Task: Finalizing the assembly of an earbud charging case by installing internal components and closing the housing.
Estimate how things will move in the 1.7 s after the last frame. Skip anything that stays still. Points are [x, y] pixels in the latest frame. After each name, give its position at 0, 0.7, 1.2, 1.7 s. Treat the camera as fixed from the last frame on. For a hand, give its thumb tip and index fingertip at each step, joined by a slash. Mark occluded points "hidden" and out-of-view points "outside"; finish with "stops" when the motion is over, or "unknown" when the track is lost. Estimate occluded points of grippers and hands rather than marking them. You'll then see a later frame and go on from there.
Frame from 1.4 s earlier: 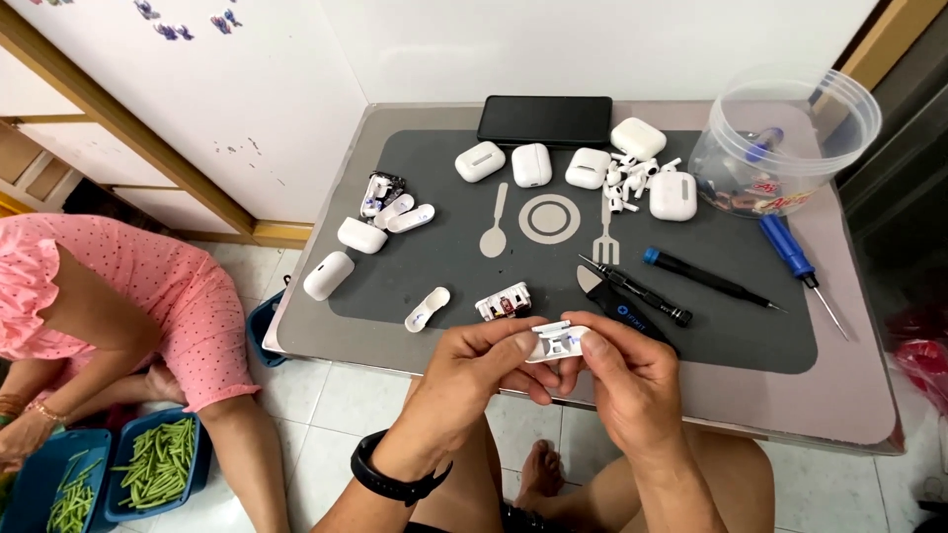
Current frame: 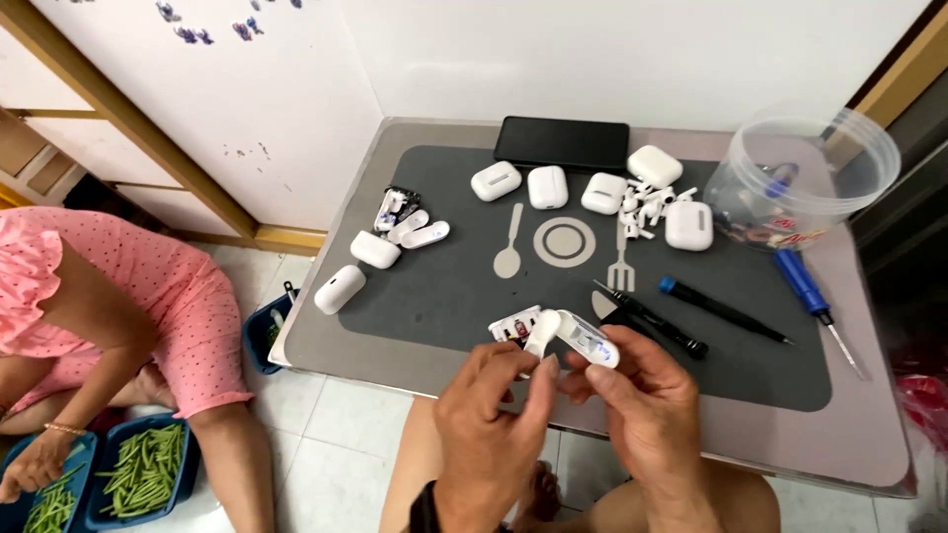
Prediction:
white earbud case housing with hinged lid: [588, 342] [568, 344] [571, 350] [579, 376]
left hand: [549, 363]/[543, 369] [566, 374]/[595, 390] [554, 341]/[549, 324] [562, 374]/[561, 382]
right hand: [596, 372]/[602, 330] [580, 379]/[577, 339] [601, 356]/[586, 330] [585, 388]/[583, 364]

